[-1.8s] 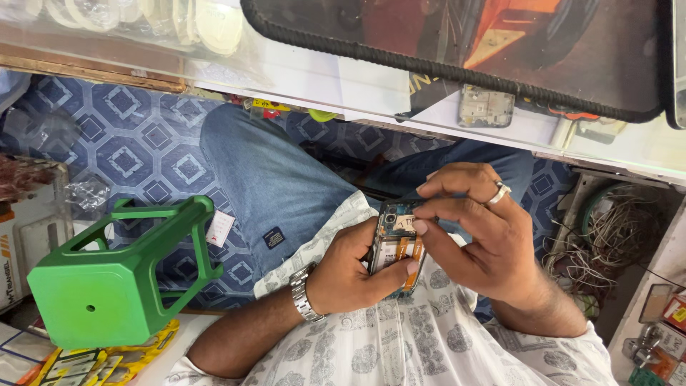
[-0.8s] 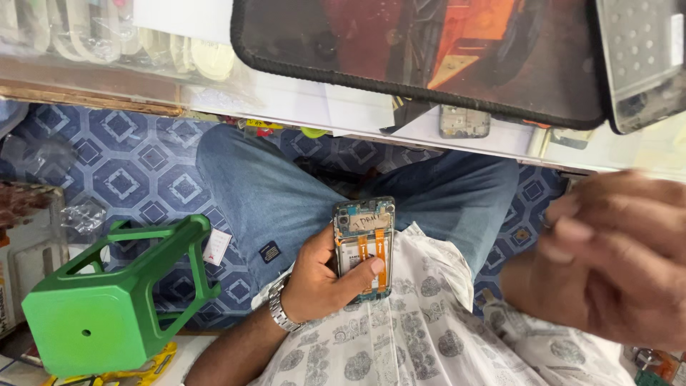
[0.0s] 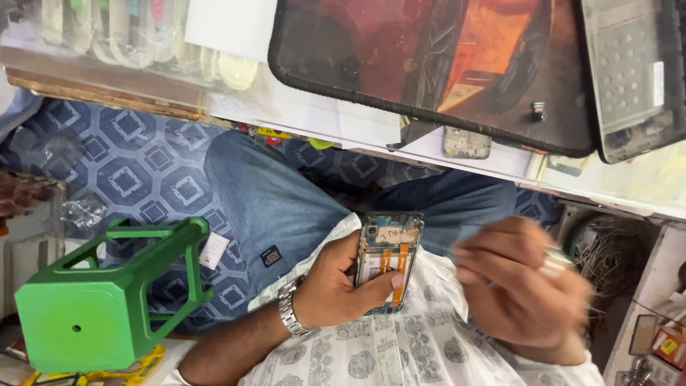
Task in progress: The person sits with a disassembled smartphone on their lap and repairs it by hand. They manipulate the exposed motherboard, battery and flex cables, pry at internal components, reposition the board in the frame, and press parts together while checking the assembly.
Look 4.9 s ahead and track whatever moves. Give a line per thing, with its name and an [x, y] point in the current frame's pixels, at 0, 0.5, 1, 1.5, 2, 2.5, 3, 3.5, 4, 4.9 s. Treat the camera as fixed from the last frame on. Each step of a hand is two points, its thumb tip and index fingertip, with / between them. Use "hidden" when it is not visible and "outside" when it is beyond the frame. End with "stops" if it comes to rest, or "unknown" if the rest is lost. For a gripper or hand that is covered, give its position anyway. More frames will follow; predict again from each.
opened smartphone body with battery: [387, 262] [388, 274] [385, 273] [393, 275] [388, 278] [386, 276] [387, 278] [392, 282] [387, 285] [390, 275]
blue motherboard with handwritten label: [392, 231] [391, 245] [388, 245] [399, 249] [395, 252] [392, 250] [394, 252] [398, 259] [392, 261] [394, 248]
left hand: [398, 279]/[402, 249] [404, 292]/[397, 272] [402, 290]/[396, 271] [402, 296]/[403, 268] [398, 297]/[401, 267] [397, 296]/[398, 271] [397, 298]/[398, 269] [401, 304]/[404, 265] [401, 303]/[406, 261] [401, 296]/[397, 268]
right hand: [465, 253]/[471, 249] [403, 247]/[404, 228] [399, 251]/[408, 241] [443, 247]/[443, 225] [423, 258]/[435, 239] [433, 272]/[431, 247] [437, 268]/[436, 252] [424, 267]/[431, 259] [406, 269]/[417, 254] [412, 259]/[416, 241]

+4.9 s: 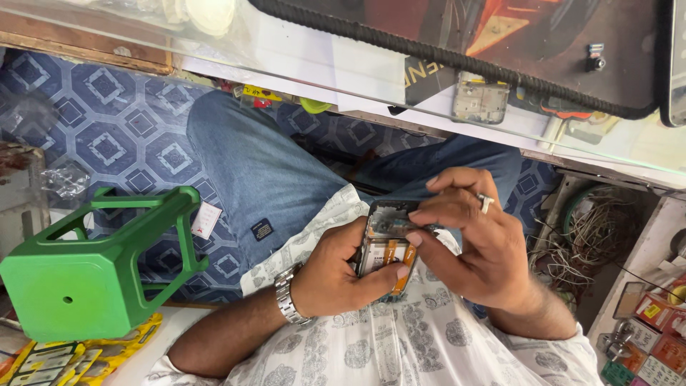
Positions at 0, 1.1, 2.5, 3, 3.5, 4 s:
opened smartphone body with battery: [389, 251] [380, 236] stops
blue motherboard with handwritten label: [394, 223] [378, 205] [377, 208] [375, 205] [375, 204] [382, 193]
left hand: [401, 273]/[397, 244] [379, 224]/[384, 181] [399, 243]/[402, 231] stops
right hand: [414, 234]/[419, 216] [396, 210]/[390, 177] [400, 212]/[392, 194] [397, 208]/[387, 189] [399, 208]/[390, 189] [400, 195]/[397, 180]

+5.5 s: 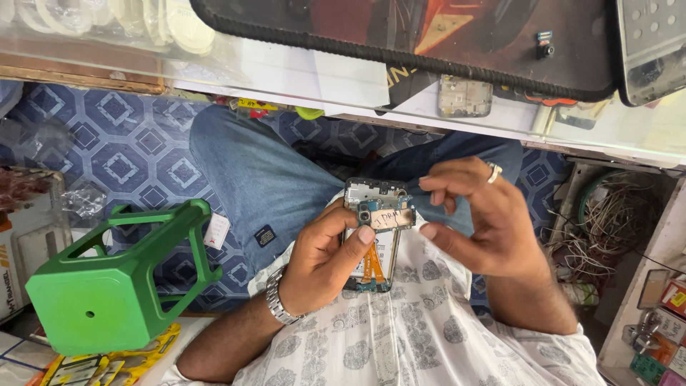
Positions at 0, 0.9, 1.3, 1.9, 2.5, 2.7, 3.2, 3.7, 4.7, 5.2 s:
blue motherboard with handwritten label: [386, 216] [407, 218] [427, 234] [414, 204] [418, 196] [419, 198] [399, 212] [397, 210] [398, 215] [399, 215]
left hand: [368, 235]/[374, 236] [360, 238]/[376, 231] [366, 241]/[379, 226] [367, 242]/[381, 224] [366, 241]/[380, 220] [366, 241]/[380, 220] [371, 247]/[384, 232] stops
right hand: [426, 228]/[426, 185] [424, 246]/[428, 193] [440, 262]/[452, 205] [429, 229]/[439, 179] [435, 204]/[428, 161] [429, 208]/[438, 151] [392, 225]/[406, 229] [396, 211]/[403, 230] [398, 236]/[421, 185] [407, 230]/[420, 185]

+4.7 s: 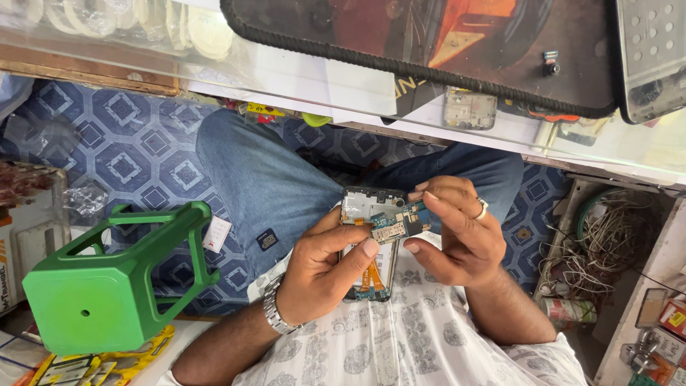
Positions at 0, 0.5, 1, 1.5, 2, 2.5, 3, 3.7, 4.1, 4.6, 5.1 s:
blue motherboard with handwritten label: [401, 222] [402, 223] [405, 224] [409, 224] [413, 222] [417, 221] [417, 217] [412, 222] [411, 224] [412, 226] [464, 226]
right hand: [401, 243]/[425, 193] [409, 238]/[424, 194] [415, 244]/[429, 193] [416, 249]/[432, 203] [421, 250]/[439, 204] [425, 248]/[446, 203] [425, 245]/[444, 201] [420, 249]/[435, 204] [420, 251]/[435, 204] [423, 253]/[433, 207] [467, 258]/[486, 199]

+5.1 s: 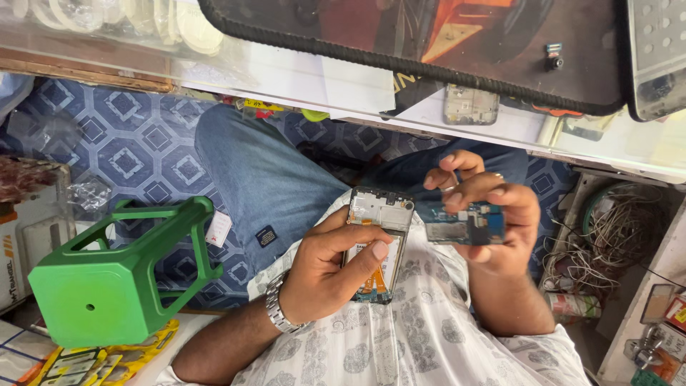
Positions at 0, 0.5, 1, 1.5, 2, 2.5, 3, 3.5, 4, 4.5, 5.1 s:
blue motherboard with handwritten label: [464, 225] [407, 220] [403, 224] [413, 221] [421, 210] [411, 206] [406, 208] [397, 212] [393, 215] [389, 208] [387, 220]
left hand: [381, 251]/[389, 240] [378, 249]/[387, 239] [375, 247]/[381, 243] [379, 263]/[391, 249] [380, 270]/[383, 213] [381, 273]/[361, 194] [382, 273]/[360, 191] [384, 277]/[359, 190] [375, 269]/[357, 189] [387, 277]/[355, 186] [390, 278]/[355, 185]
right hand: [467, 257]/[487, 197] [399, 240]/[417, 187] [430, 213]/[431, 183] [444, 213]/[438, 206] [456, 205]/[449, 196] [446, 205]/[442, 195] [434, 206]/[431, 195] [428, 211]/[423, 200] [424, 211]/[420, 202] [419, 212]/[417, 202] [419, 218]/[417, 214]

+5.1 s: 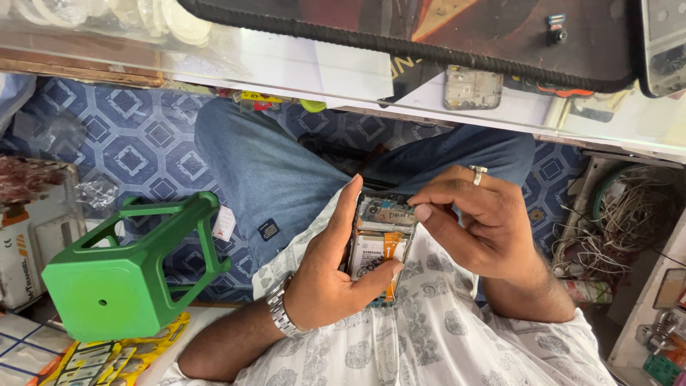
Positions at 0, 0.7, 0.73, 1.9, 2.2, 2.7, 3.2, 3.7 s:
left hand: [392, 270]/[355, 176] [395, 269]/[358, 177] [395, 269]/[358, 177] [394, 268]/[356, 176] [394, 267]/[357, 176] [395, 267]/[358, 177] [368, 245]/[365, 189] [367, 264]/[352, 177]
right hand: [421, 208]/[419, 204] [423, 206]/[421, 204] [423, 206]/[420, 204] [416, 209]/[414, 197] [418, 212]/[413, 198] [413, 212]/[412, 192] [407, 224]/[399, 204] [400, 215]/[390, 193]

